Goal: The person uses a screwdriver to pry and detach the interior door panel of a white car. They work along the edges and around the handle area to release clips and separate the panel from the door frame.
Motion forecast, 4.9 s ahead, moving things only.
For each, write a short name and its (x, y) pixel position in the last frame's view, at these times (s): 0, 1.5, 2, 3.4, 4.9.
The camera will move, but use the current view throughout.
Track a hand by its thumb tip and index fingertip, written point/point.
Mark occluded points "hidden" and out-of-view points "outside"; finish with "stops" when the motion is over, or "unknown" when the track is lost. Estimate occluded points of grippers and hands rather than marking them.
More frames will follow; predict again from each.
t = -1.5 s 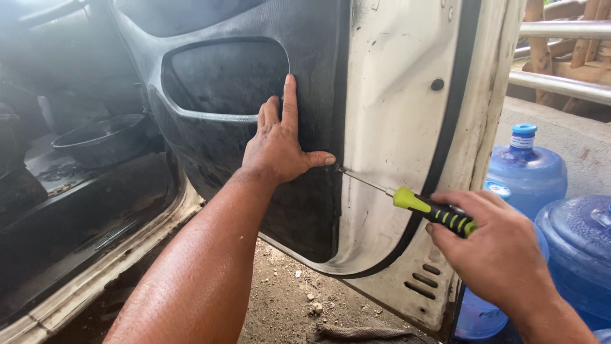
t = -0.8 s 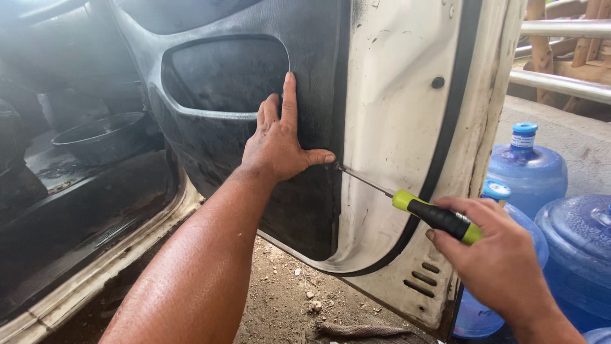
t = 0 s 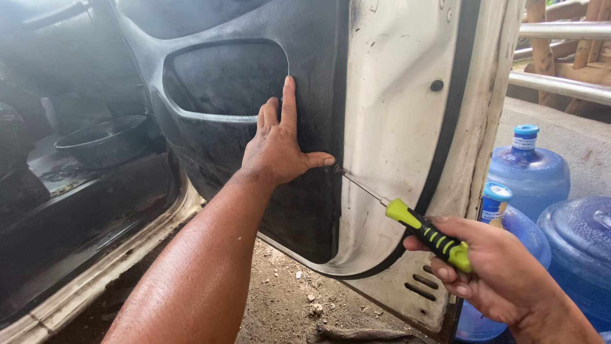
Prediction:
green and black screwdriver: (409, 218) (401, 220) (392, 229) (386, 234) (404, 225)
left hand: (332, 165)/(285, 77) (314, 143)/(274, 96) (337, 167)/(338, 176) (335, 145)/(267, 66) (331, 149)/(270, 67)
right hand: (437, 212)/(416, 222) (423, 250)/(417, 221) (403, 269)/(402, 234) (416, 255)/(398, 241) (437, 239)/(424, 234)

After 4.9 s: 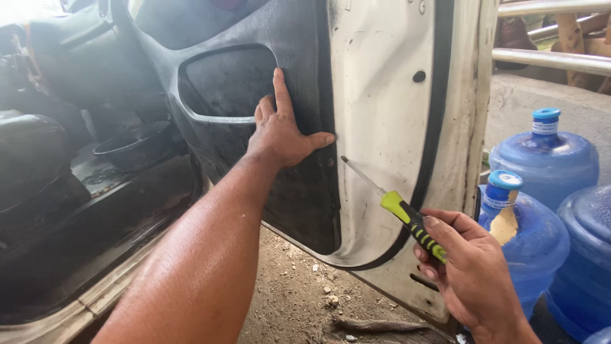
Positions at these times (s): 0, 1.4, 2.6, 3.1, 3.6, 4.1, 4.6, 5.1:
left hand: (332, 141)/(273, 68) (332, 140)/(272, 71) (330, 141)/(271, 70) (331, 140)/(271, 68) (332, 139)/(272, 69) (331, 139)/(273, 69) (331, 137)/(272, 67) (335, 153)/(323, 169)
right hand: (431, 220)/(420, 217) (423, 223)/(412, 221) (430, 222)/(418, 216) (436, 223)/(424, 215) (443, 219)/(429, 212) (442, 218)/(428, 210) (425, 233)/(421, 209) (423, 239)/(422, 204)

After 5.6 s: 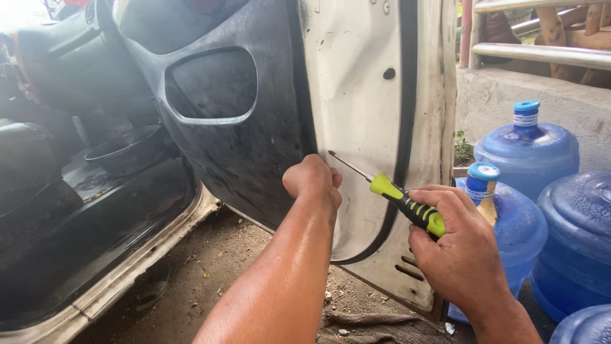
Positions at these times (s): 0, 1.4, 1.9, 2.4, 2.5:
green and black screwdriver: (390, 190) (377, 190) stops
right hand: (421, 227)/(419, 197) (399, 224)/(403, 196) (385, 223)/(398, 194) stops

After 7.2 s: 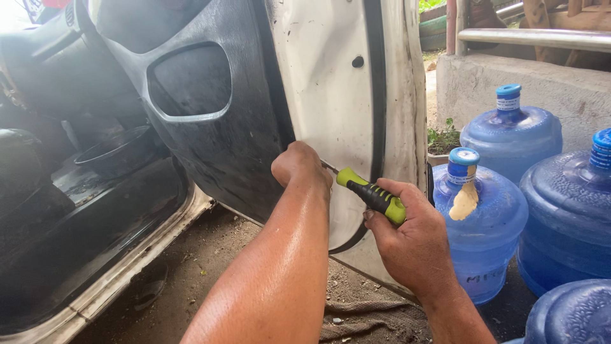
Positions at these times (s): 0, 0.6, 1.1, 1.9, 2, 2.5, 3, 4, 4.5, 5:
green and black screwdriver: (357, 183) (357, 184) (356, 182) (354, 182) (353, 181) (358, 181) (275, 143) outside outside outside
right hand: (369, 212)/(379, 186) (368, 213)/(378, 186) (370, 214)/(380, 186) (366, 212)/(379, 185) (365, 212)/(378, 184) (375, 213)/(384, 188) (291, 178)/(302, 153) outside outside outside

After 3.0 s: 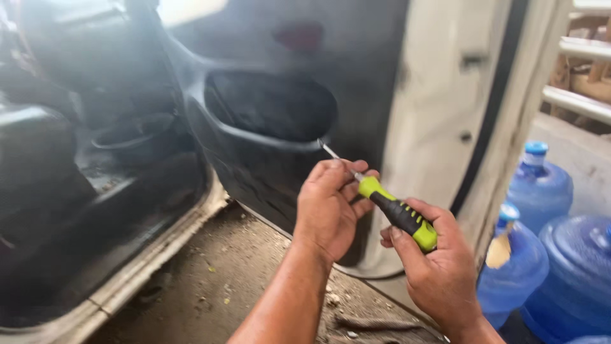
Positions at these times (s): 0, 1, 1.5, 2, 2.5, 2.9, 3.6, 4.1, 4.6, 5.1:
green and black screwdriver: (379, 195) outside outside outside outside outside (89, 44) (120, 50) (132, 71) (145, 82)
left hand: (339, 165)/(347, 168) outside outside outside outside outside (91, 46)/(101, 50) (117, 53)/(126, 47) (129, 75)/(134, 71) (141, 86)/(147, 83)
right hand: (397, 232)/(406, 209) outside outside outside (45, 128)/(51, 131) (39, 145)/(48, 150) (81, 18)/(83, 28) (134, 14)/(144, 13) (175, 56)/(177, 21) (189, 67)/(173, 16)

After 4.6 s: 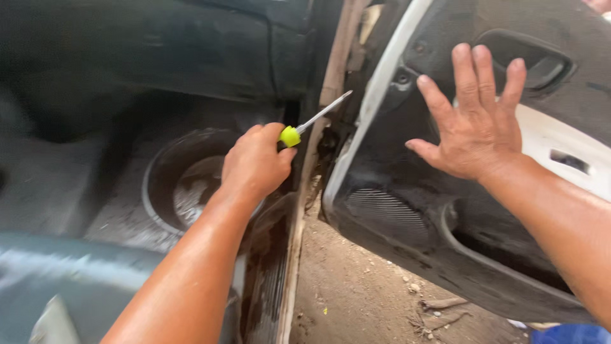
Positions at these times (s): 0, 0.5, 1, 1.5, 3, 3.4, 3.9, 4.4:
green and black screwdriver: (288, 137) (292, 144) (306, 144) (305, 172) (300, 191) stops
left hand: (293, 151)/(283, 132) (294, 157)/(286, 140) (303, 160)/(295, 146) (295, 179)/(299, 172) (289, 191)/(299, 185) stops
right hand: (413, 149)/(424, 82) (425, 162)/(440, 85) (441, 159)/(461, 87) (424, 167)/(440, 98) (358, 223)/(343, 198) (358, 222)/(346, 201) (361, 223)/(349, 203) (365, 224)/(349, 204)

